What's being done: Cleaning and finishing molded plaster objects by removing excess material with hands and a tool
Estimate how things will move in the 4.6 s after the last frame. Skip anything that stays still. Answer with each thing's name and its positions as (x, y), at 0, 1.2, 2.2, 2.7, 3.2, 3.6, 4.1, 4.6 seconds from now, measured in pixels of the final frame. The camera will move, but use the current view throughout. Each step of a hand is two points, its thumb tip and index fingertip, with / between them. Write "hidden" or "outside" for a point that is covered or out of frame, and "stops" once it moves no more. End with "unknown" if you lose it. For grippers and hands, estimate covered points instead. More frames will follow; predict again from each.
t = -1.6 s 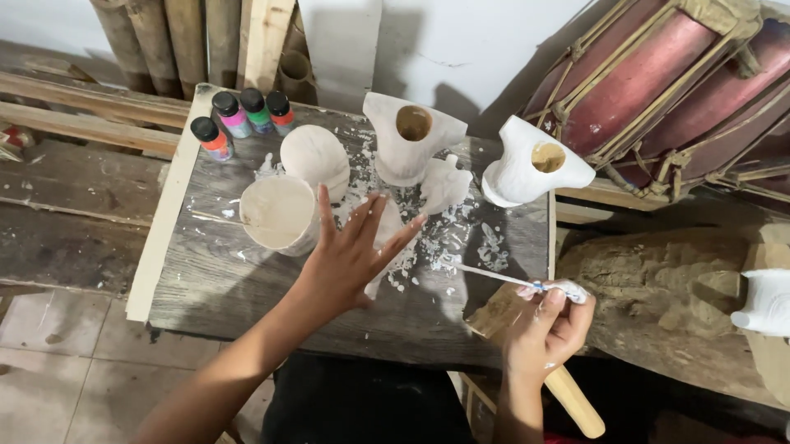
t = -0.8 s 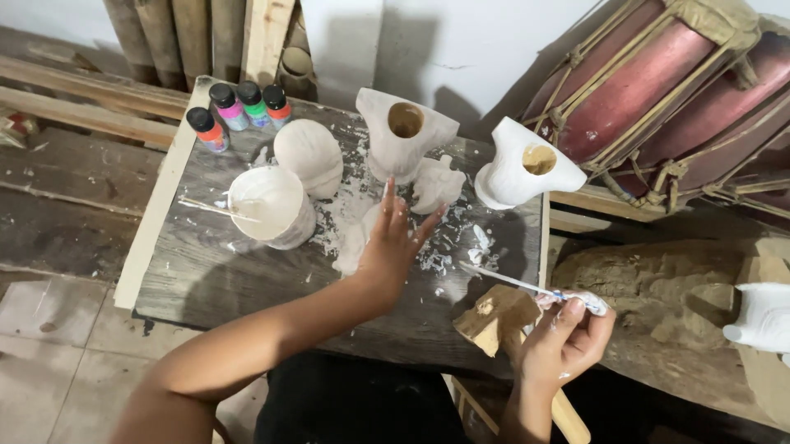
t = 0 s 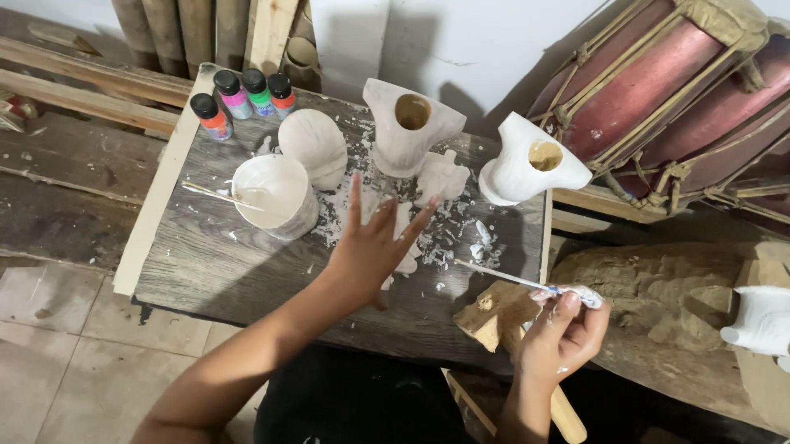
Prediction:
thin plaster-covered brush tool: (533, 284) (455, 257) (444, 229) (292, 178) (303, 172) (421, 227) (434, 248) (431, 246)
left hand: (381, 313)/(437, 205) (375, 296)/(356, 229) (375, 289)/(361, 223) (373, 295)/(366, 251) (340, 290)/(349, 251) (331, 288)/(342, 249) (341, 287)/(345, 246) (356, 285)/(351, 242)
right hand: (576, 296)/(567, 302) (481, 263)/(476, 268) (474, 229)/(464, 231) (290, 186)/(295, 184) (318, 177)/(312, 168) (460, 233)/(458, 226) (468, 255)/(461, 261) (455, 258)/(451, 257)

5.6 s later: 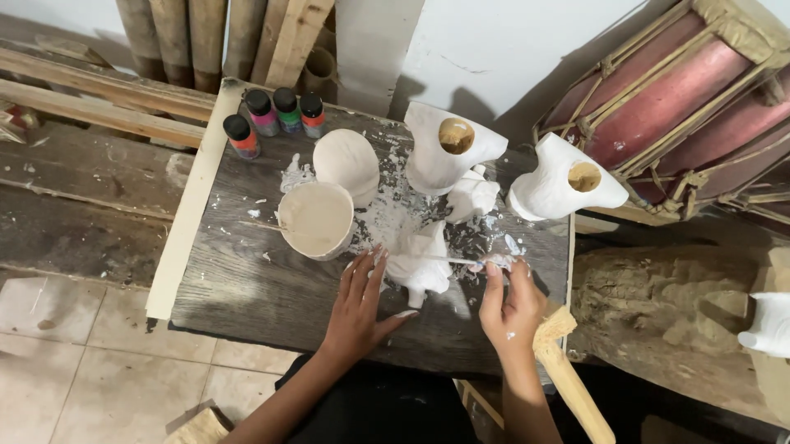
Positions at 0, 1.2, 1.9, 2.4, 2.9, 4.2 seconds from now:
thin plaster-covered brush tool: (463, 261) (478, 272) (485, 260) (486, 254) (488, 268) (484, 260)
right hand: (495, 269)/(499, 286) (501, 280)/(498, 282) (509, 271)/(505, 276) (511, 264)/(507, 266) (512, 276)/(505, 267) (507, 276)/(503, 280)

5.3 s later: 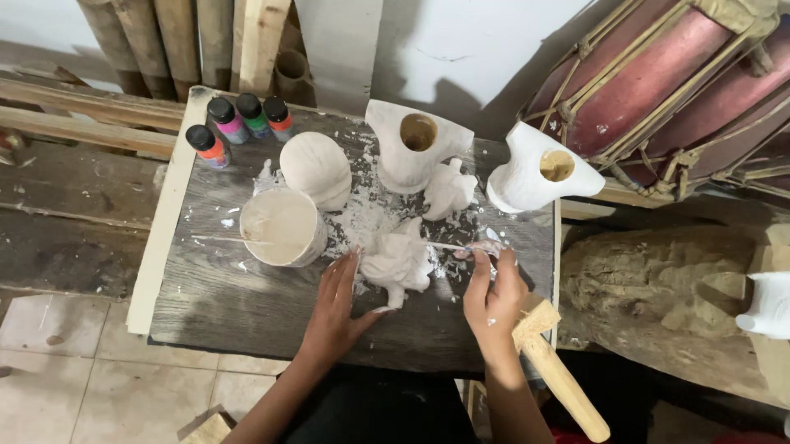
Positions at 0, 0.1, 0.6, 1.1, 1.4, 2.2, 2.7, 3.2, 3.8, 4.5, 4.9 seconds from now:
thin plaster-covered brush tool: (459, 248) (461, 246) (459, 239) (462, 267) (460, 274) (463, 283) (458, 267) (463, 267) (464, 266) (441, 281) (439, 279)
right hand: (490, 259)/(479, 262) (489, 255)/(481, 259) (487, 248)/(486, 255) (491, 273)/(481, 280) (491, 281)/(479, 288) (489, 293)/(485, 295) (489, 277)/(482, 285) (487, 271)/(481, 282) (497, 273)/(489, 282) (463, 290)/(462, 288) (459, 290)/(459, 289)

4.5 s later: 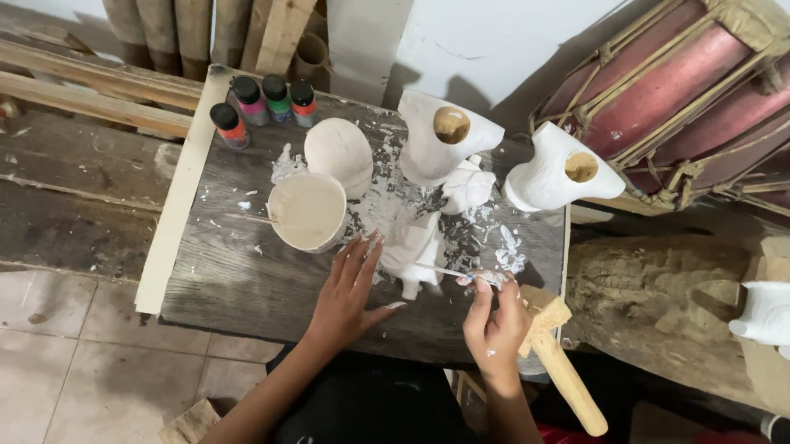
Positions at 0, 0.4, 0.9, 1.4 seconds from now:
thin plaster-covered brush tool: (463, 275) (462, 272) (463, 299) (461, 308)
right hand: (485, 285)/(483, 283) (483, 284)/(482, 283) (489, 312)/(488, 313) (485, 323)/(478, 321)

